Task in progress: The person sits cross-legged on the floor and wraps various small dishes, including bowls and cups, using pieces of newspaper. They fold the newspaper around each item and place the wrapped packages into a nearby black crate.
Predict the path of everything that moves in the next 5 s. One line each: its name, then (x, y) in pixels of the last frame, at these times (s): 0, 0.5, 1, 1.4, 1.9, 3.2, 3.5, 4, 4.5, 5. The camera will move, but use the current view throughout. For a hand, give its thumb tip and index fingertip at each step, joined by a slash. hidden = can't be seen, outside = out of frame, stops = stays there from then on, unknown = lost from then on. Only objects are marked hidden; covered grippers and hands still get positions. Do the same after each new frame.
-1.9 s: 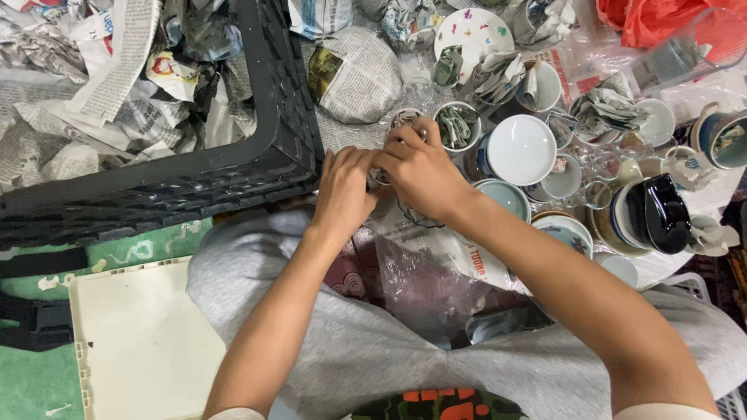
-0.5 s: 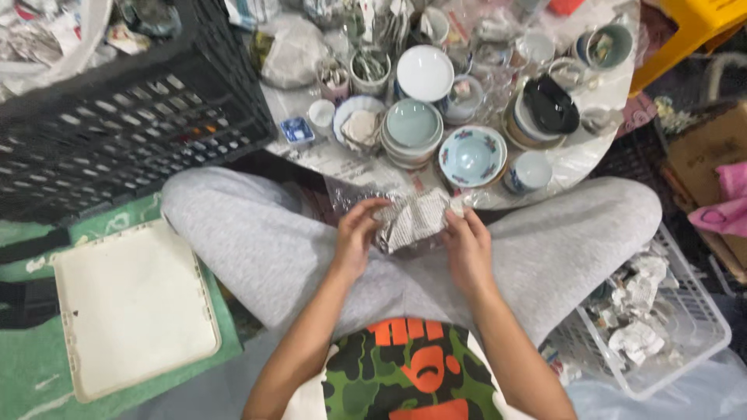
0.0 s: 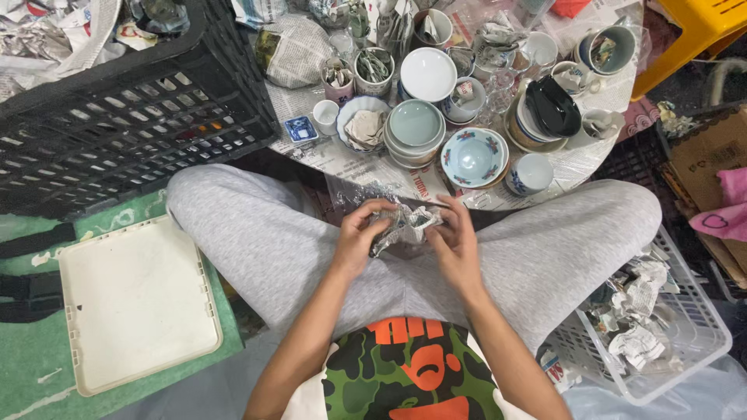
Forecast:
newspaper piece with blue print: (406, 226) (393, 225) (402, 218) (403, 215) (403, 201) (342, 268) (334, 282) (317, 273) (340, 265) (346, 263)
left hand: (387, 224)/(393, 213) (366, 213)/(370, 202) (394, 230)/(383, 193) (392, 219)/(377, 196) (355, 200)/(347, 183) (291, 289)/(273, 262) (280, 300)/(259, 270) (277, 303)/(228, 276) (327, 136)/(306, 81) (324, 129)/(308, 98)
right hand: (429, 232)/(439, 200) (430, 248)/(425, 239) (445, 240)/(434, 224) (439, 230)/(439, 224) (455, 223)/(466, 213) (405, 287)/(394, 225) (401, 274)/(386, 241) (372, 285)/(370, 225) (378, 284)/(380, 219) (384, 280)/(386, 218)

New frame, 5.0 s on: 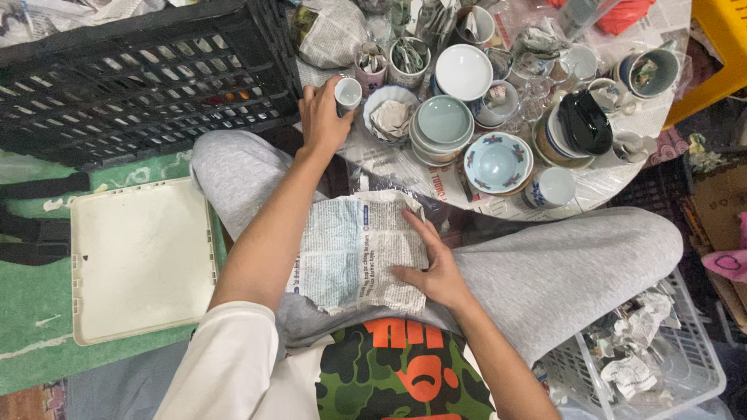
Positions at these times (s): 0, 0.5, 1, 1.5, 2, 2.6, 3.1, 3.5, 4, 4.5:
newspaper piece with blue print: (357, 253) (346, 260) (333, 263) (331, 266) (368, 263) (411, 281) (414, 293) (424, 284) (402, 254) (389, 246)
small white cup: (348, 94) (354, 152) (354, 263) (358, 274) (398, 277) (445, 278) hidden hidden hidden hidden
left hand: (351, 116)/(341, 82) (368, 177)/(356, 131) (368, 279)/(344, 241) (373, 292)/(339, 240) (408, 297)/(384, 242) (363, 245)/(366, 236) (438, 270)/(442, 255) (433, 272)/(433, 257) (403, 250)/(398, 251) (384, 237)/(393, 229)
right hand: (393, 276)/(403, 214) (393, 272)/(402, 211) (409, 245)/(404, 212) (377, 277)/(375, 262) (408, 262)/(415, 272) (458, 235)/(446, 260) (445, 247)/(446, 254) (434, 252)/(450, 250) (422, 255)/(418, 243) (401, 296)/(408, 240)

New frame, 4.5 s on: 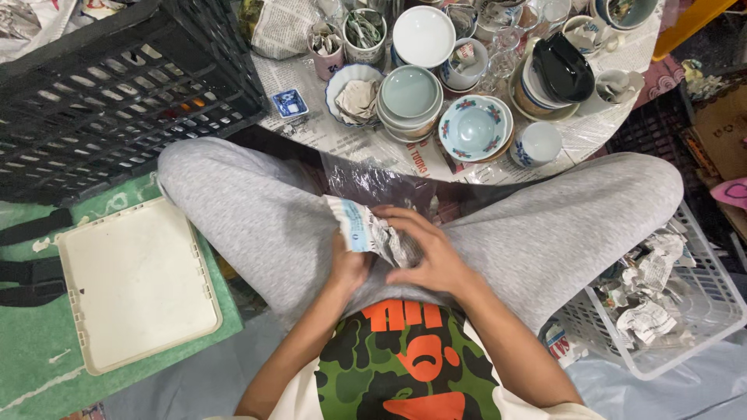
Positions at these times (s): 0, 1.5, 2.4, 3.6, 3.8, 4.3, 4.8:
newspaper piece with blue print: (369, 231) (391, 227) (390, 230) (375, 227) (371, 230) (384, 227) (389, 232)
left hand: (365, 222)/(374, 212) (378, 229)/(384, 214) (393, 233)/(393, 213) (377, 238)/(378, 219) (373, 235)/(371, 222) (377, 238)/(380, 221) (382, 226)/(392, 219)
right hand: (384, 280)/(383, 223) (416, 232)/(412, 221) (396, 242)/(402, 222) (397, 243)/(396, 227) (392, 251)/(387, 238) (394, 237)/(400, 214) (397, 233)/(406, 222)

